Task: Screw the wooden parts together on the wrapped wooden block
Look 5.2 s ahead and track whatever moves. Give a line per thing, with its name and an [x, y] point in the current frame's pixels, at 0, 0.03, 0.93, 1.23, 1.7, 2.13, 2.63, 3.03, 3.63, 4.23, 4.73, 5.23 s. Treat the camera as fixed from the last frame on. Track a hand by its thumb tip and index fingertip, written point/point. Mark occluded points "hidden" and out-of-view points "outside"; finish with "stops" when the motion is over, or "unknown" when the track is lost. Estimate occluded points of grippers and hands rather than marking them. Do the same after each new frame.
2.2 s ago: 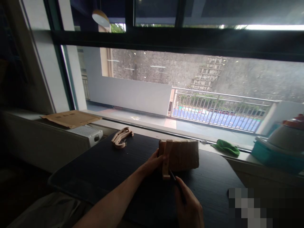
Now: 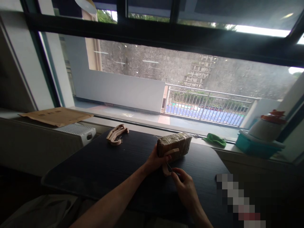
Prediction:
tape-wrapped wooden block: [174, 146] [174, 146] [175, 148] [175, 148] [175, 148] [175, 148] [175, 149] [179, 147] [181, 146] stops
left hand: [171, 157]/[165, 144] [170, 157]/[165, 144] [165, 167]/[164, 144] [166, 167]/[164, 144] [165, 167]/[164, 145] [165, 167]/[164, 144] [162, 167]/[161, 138] [162, 157]/[178, 139] [169, 155]/[180, 139] [172, 154]/[179, 139] stops
right hand: [173, 172]/[171, 170] [174, 172]/[172, 171] [177, 176]/[174, 171] [177, 179]/[174, 168] [176, 175]/[174, 173] [177, 177]/[174, 172] stops

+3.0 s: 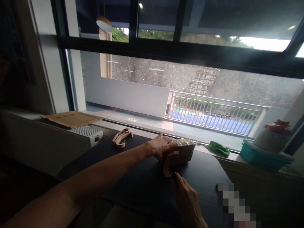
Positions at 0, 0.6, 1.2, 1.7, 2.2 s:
left hand: [163, 162]/[179, 145] [170, 160]/[181, 145] [173, 160]/[180, 145] stops

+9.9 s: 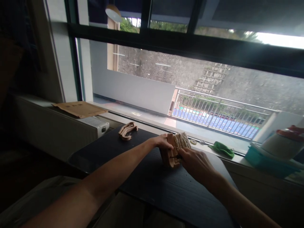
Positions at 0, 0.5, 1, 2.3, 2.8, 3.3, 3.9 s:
tape-wrapped wooden block: hidden [178, 149] [181, 151] [185, 154] stops
wooden hook piece: hidden [169, 153] [169, 155] [172, 162] stops
black-handled screwdriver: [179, 157] [181, 163] [189, 177] [182, 176] [178, 171] [180, 166] [180, 169]
right hand: [183, 158]/[180, 156] [184, 162]/[188, 172] [190, 179]/[189, 175] [184, 181]/[182, 174] [188, 180]/[179, 175] [182, 167]/[182, 168] [183, 169]/[184, 173]

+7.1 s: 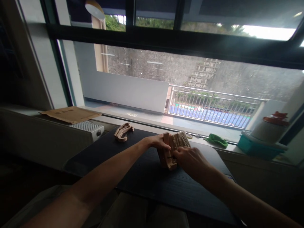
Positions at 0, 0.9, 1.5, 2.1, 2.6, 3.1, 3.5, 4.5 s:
right hand: [179, 157]/[175, 157] [179, 159]/[173, 159] [181, 161]/[175, 161] [180, 159]/[179, 160] [179, 158]/[181, 163] [176, 157]/[174, 157] [179, 159]/[180, 159] [179, 157]/[173, 155]

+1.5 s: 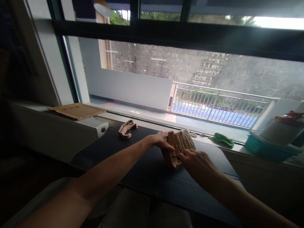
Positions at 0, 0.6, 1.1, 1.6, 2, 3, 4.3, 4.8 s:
right hand: [186, 160]/[179, 159] [185, 158]/[183, 159] [183, 156]/[186, 162] [181, 156]/[178, 155] [184, 158]/[185, 158] [183, 156]/[178, 154] [186, 159]/[184, 159] [183, 157]/[186, 163]

